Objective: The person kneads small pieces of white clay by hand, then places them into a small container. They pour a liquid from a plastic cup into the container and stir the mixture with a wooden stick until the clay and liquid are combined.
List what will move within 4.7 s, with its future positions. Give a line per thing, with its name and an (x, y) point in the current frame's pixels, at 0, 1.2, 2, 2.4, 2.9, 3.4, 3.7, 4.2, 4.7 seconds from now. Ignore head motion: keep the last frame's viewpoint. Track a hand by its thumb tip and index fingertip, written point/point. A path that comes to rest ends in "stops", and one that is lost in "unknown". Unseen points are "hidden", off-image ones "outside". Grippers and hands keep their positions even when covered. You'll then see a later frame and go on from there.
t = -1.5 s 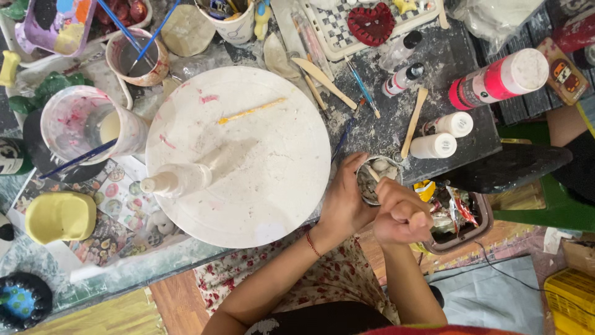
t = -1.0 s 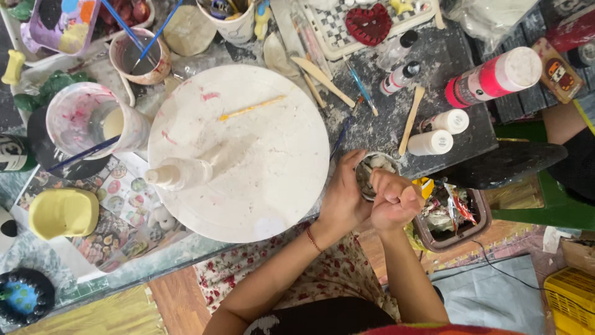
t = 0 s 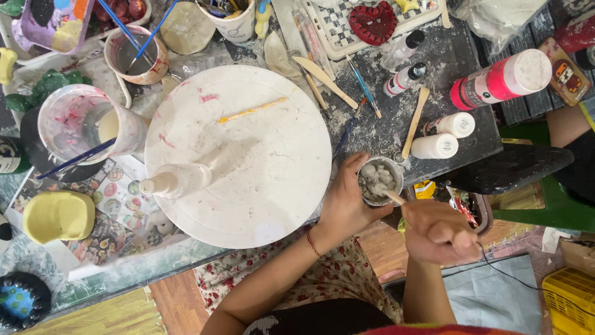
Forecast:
wooden stirring stick: (394, 196) (388, 189) (380, 186) (379, 180) (383, 180) (377, 173) (382, 182) (378, 183) (389, 186)
left hand: (390, 206)/(361, 156) (392, 207)/(359, 161) (389, 202)/(360, 161) (389, 204)/(359, 160) (387, 200)/(360, 161) (378, 194)/(360, 158) (383, 203)/(361, 163) (389, 208)/(361, 165) (373, 196)/(359, 165)
right hand: (475, 237)/(443, 241) (435, 234)/(418, 221) (444, 229)/(415, 225) (449, 198)/(418, 204) (447, 220)/(418, 209) (429, 183)/(406, 192) (440, 193)/(417, 199) (431, 206)/(410, 209) (416, 218)/(395, 216)

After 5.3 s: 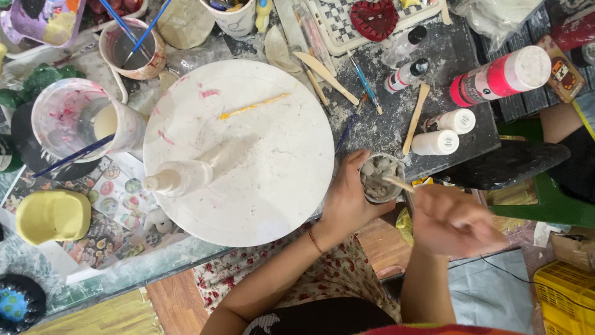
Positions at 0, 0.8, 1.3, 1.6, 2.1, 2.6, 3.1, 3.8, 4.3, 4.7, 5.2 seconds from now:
wooden stirring stick: (400, 183) (392, 185) (397, 177) (393, 178) (398, 176) (390, 180) (402, 182) (395, 175) (389, 167) (393, 173) (389, 199)
right hand: (502, 224)/(455, 229) (465, 210)/(431, 208) (474, 213)/(437, 214) (455, 214)/(426, 214) (464, 213)/(429, 215) (452, 205)/(432, 207) (472, 216)/(440, 213) (448, 216)/(428, 215) (449, 212)/(428, 209) (451, 178)/(433, 194) (495, 222)/(448, 223)

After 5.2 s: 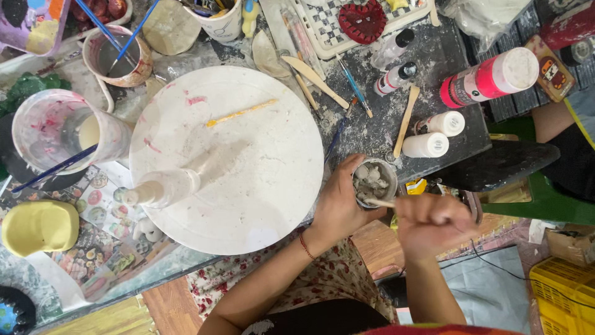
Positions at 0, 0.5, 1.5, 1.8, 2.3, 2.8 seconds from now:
wooden stirring stick: (382, 203) (370, 199) (360, 207) (372, 190) (368, 185) (388, 201)
left hand: (387, 211)/(356, 161) (376, 200)/(356, 156) (377, 201)/(356, 159) (384, 204)/(357, 157) (387, 212)/(357, 158) (387, 211)/(356, 159)
right hand: (487, 226)/(441, 227) (394, 259)/(382, 243) (355, 224)/(362, 217) (380, 200)/(383, 196) (371, 222)/(380, 202) (396, 228)/(397, 209)

